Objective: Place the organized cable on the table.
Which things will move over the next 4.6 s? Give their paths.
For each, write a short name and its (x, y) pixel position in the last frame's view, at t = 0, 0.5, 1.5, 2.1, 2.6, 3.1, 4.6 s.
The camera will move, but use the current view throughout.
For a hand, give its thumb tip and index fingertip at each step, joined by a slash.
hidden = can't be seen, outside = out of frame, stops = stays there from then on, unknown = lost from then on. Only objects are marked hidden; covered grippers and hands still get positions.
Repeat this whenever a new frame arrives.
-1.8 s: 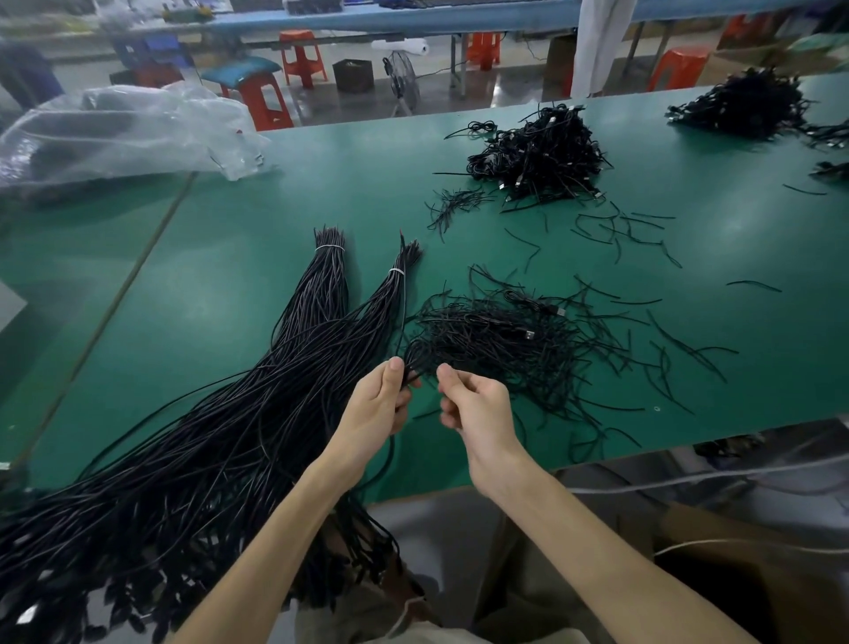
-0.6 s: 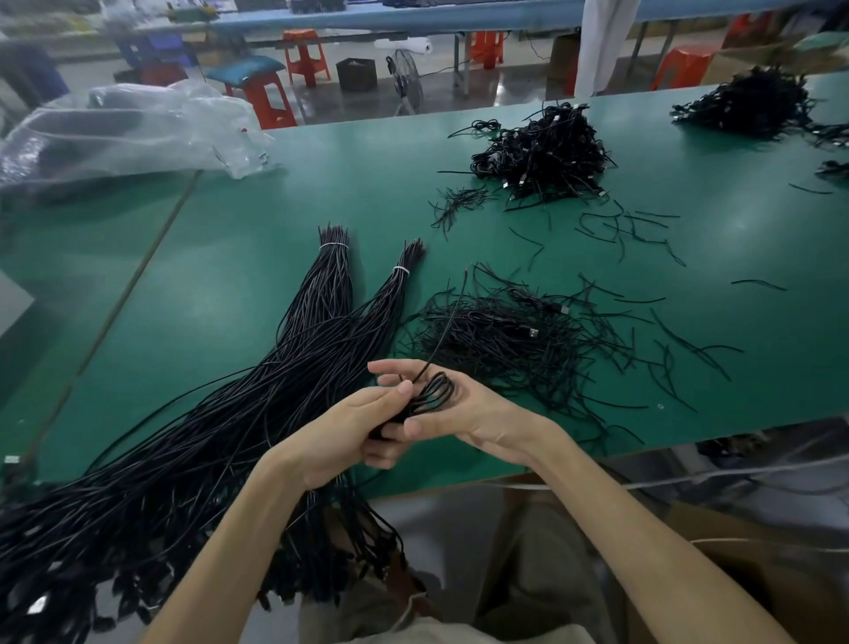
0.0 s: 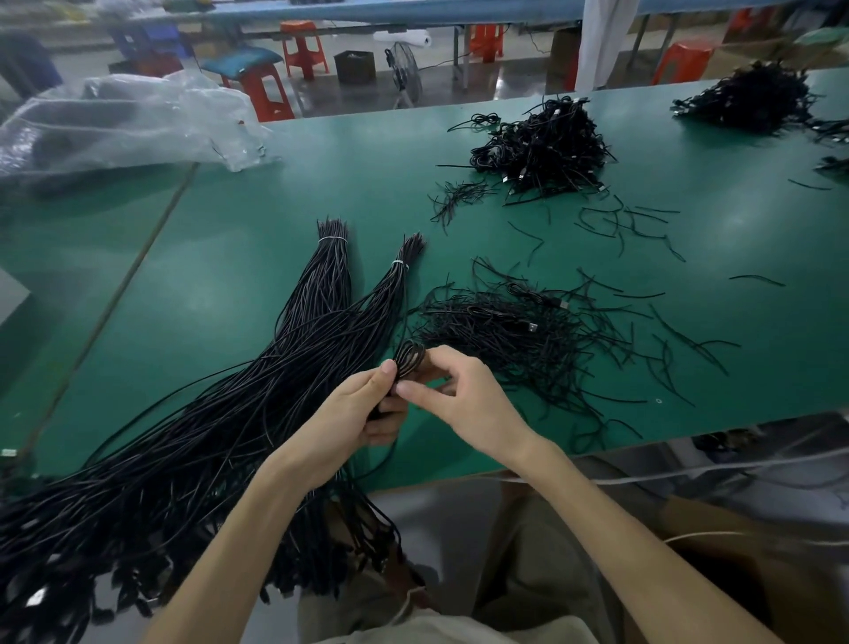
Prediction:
black USB cable: (402, 365) (407, 377) (400, 374) (397, 373) (472, 288) (481, 299) (481, 299)
bundle of long black cables: (272, 414) (272, 414) (272, 414) (272, 414) (272, 414) (272, 414) (327, 409)
left hand: (396, 357)/(406, 400) (399, 357)/(411, 411) (403, 343)/(405, 353) (401, 346)/(393, 402) (345, 359)/(334, 347) (314, 358)/(308, 361) (421, 333)/(399, 298)
right hand: (399, 384)/(397, 373) (418, 374)/(424, 388) (436, 362)/(433, 374) (435, 359)/(428, 373) (483, 296)/(481, 303) (478, 318)/(480, 310) (406, 397)/(399, 401)

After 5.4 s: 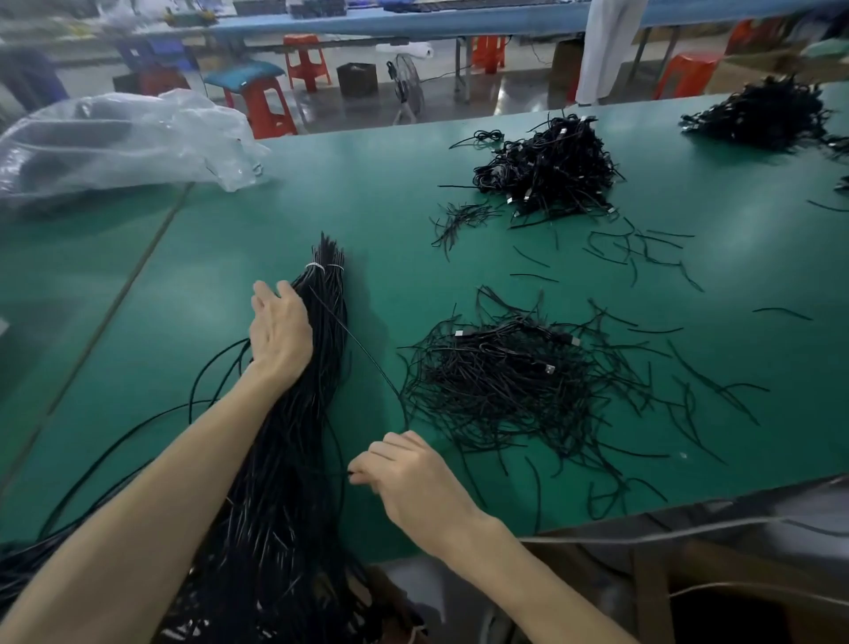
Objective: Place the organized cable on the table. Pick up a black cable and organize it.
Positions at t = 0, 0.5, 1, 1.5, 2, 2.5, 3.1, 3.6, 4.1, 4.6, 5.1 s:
black USB cable: (349, 471) (379, 392) (376, 397) (401, 421) (408, 432) (389, 441) (406, 412) (323, 402) (348, 403) (373, 425) (357, 403)
left hand: (288, 312)/(288, 308) (281, 324)/(299, 348) (281, 362)/(325, 362) (292, 325)/(296, 318) (367, 317)/(391, 324) (338, 347)/(382, 358) (424, 419)/(454, 436) (318, 341)/(334, 402) (341, 361)/(397, 359) (404, 434)/(408, 459) (353, 356)/(392, 377)
right hand: (362, 466)/(354, 469) (413, 385)/(400, 404) (407, 399)/(400, 427) (494, 454)/(488, 479) (409, 497)/(399, 451) (408, 458)/(418, 499) (404, 382)/(425, 431) (389, 422)/(415, 468) (361, 409)/(375, 456) (392, 369)/(424, 425) (379, 410)/(389, 455)

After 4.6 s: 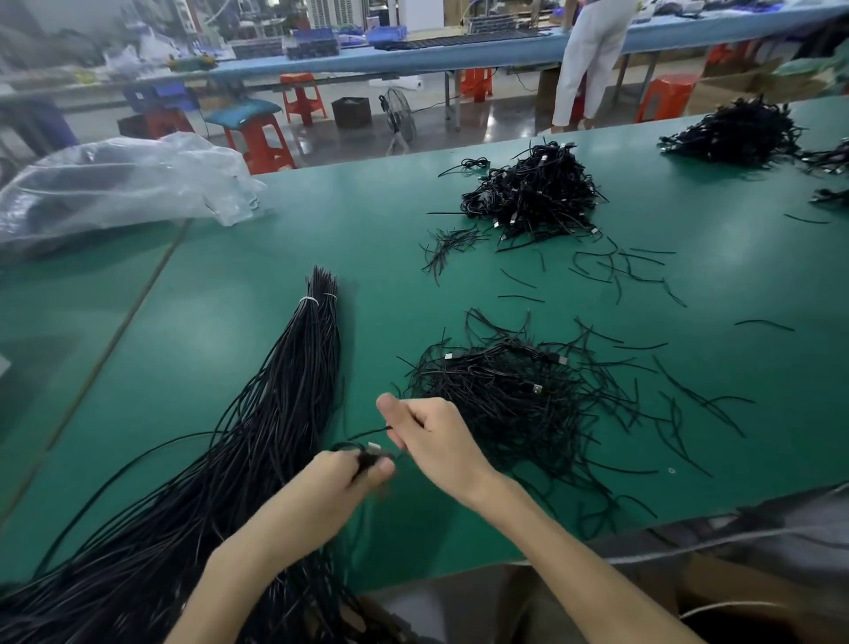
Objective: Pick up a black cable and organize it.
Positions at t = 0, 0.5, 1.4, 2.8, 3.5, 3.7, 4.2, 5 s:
black USB cable: (361, 451) (344, 430) (374, 442) (387, 464) (390, 492) (401, 476) (363, 442) (374, 428)
left hand: (392, 458)/(398, 484) (339, 384)/(376, 403) (394, 424)/(408, 462) (397, 478)/(390, 449) (401, 493)/(404, 512) (413, 482)/(390, 508) (353, 447)/(356, 482) (363, 433)/(371, 464)
right hand: (377, 395)/(409, 449) (365, 436)/(376, 481) (380, 479)/(368, 436) (416, 460)/(391, 449) (440, 490)/(414, 492) (440, 479)/(417, 478) (480, 403)/(491, 393) (471, 373)/(471, 376)

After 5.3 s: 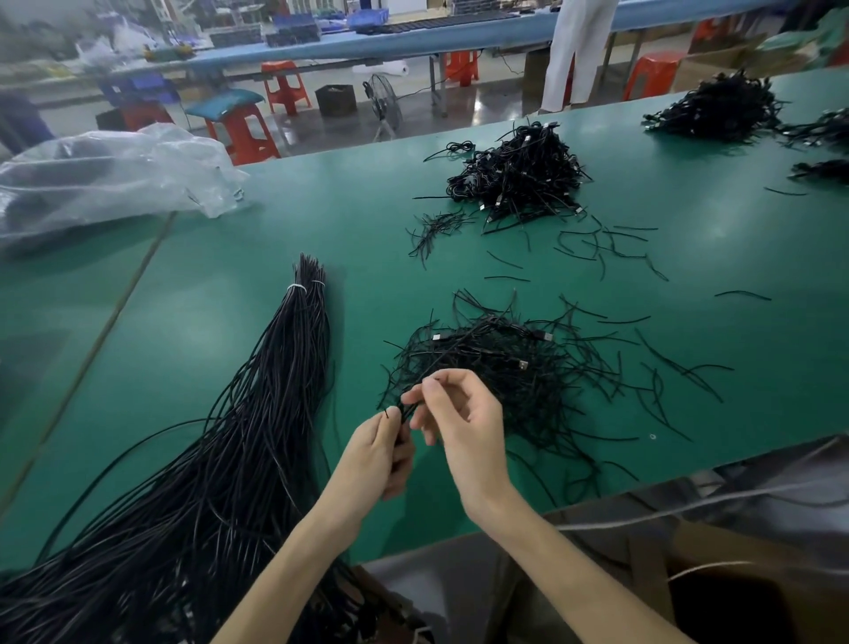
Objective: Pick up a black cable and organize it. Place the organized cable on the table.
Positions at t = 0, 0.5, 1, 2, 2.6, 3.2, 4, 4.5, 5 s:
black USB cable: (402, 414) (400, 410) (400, 412) (408, 434) (402, 435) (405, 425) (400, 406) (397, 414) (366, 448)
black twist tie: (415, 396) (414, 408) (412, 420) (408, 442) (408, 443) hidden hidden hidden hidden
left hand: (396, 408)/(401, 441) (394, 401)/(399, 437) (390, 407)/(393, 443) (394, 428)/(394, 464) (392, 427)/(394, 465) (394, 436)/(391, 412) (396, 383)/(397, 388) (399, 418)/(391, 407) (382, 410)/(374, 420)
right hand: (432, 383)/(428, 387) (420, 409)/(424, 419) (426, 422)/(428, 402) (414, 442)/(416, 445) (412, 447)/(419, 461) (425, 407)/(429, 419) (420, 404)/(425, 415) (408, 413)/(407, 418) (400, 424)/(404, 442)

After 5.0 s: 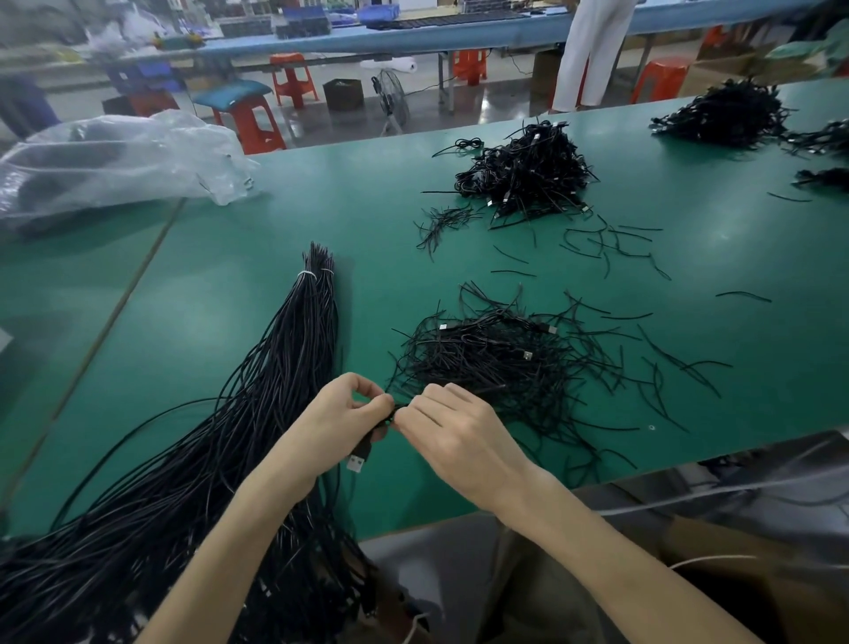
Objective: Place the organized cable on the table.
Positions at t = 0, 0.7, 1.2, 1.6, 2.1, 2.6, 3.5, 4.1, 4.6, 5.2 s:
black USB cable: (378, 425) (519, 300) (527, 299) stops
black USB cable: hidden hidden (299, 359) (391, 378) (389, 337) (403, 349) (409, 393) (363, 390) (360, 365) (393, 398)
left hand: (391, 392)/(382, 402) (284, 400)/(257, 408) (302, 366)/(297, 382) (396, 379)/(389, 411) (313, 358)/(326, 372) (274, 314)/(312, 300) (415, 437)/(435, 447) (340, 328)/(345, 395) (343, 326)/(407, 331) (398, 384)/(432, 398)
right hand: (410, 405)/(413, 422) (528, 285)/(521, 301) (483, 345)/(477, 324) (420, 384)/(388, 366) (523, 329)/(507, 352) (518, 382)/(505, 400) (515, 315)/(509, 351) (441, 378)/(468, 427) (375, 406)/(395, 454) (400, 329)/(422, 387)

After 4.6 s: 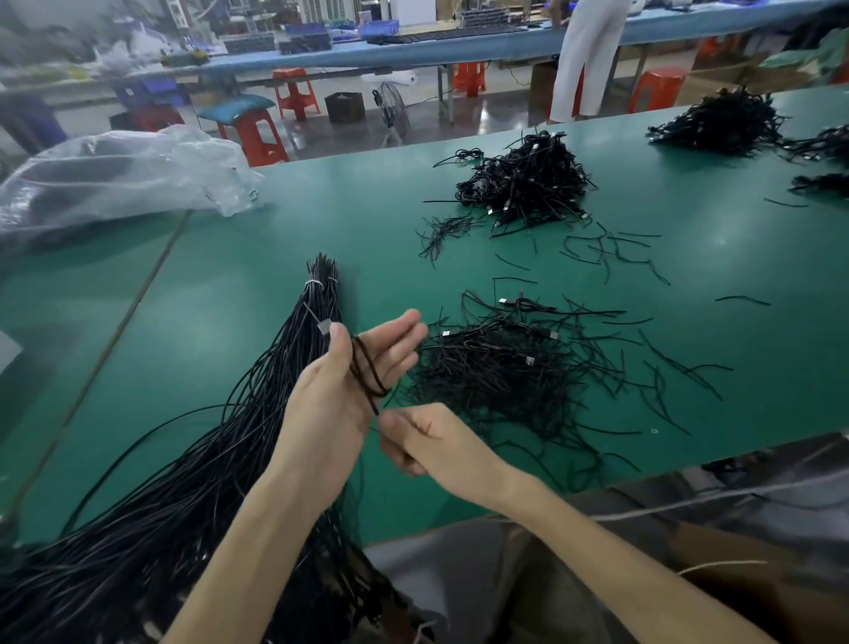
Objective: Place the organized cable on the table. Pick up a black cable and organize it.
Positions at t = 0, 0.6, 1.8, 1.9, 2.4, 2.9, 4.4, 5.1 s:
black USB cable: (366, 370) (398, 403) (394, 405) (397, 402) (398, 420) (411, 440) (381, 404) (411, 401)
left hand: (349, 332)/(411, 337) (403, 389)/(437, 403) (401, 390)/(429, 407) (406, 403)/(432, 412) (416, 437)/(397, 425) (416, 441)/(394, 452) (370, 403)/(363, 441) (402, 397)/(397, 434)
right hand: (381, 411)/(401, 459) (404, 335)/(427, 391) (385, 440)/(382, 393) (405, 437)/(388, 388) (431, 425)/(414, 414) (429, 430)/(416, 436) (503, 369)/(493, 364) (422, 404)/(429, 400)

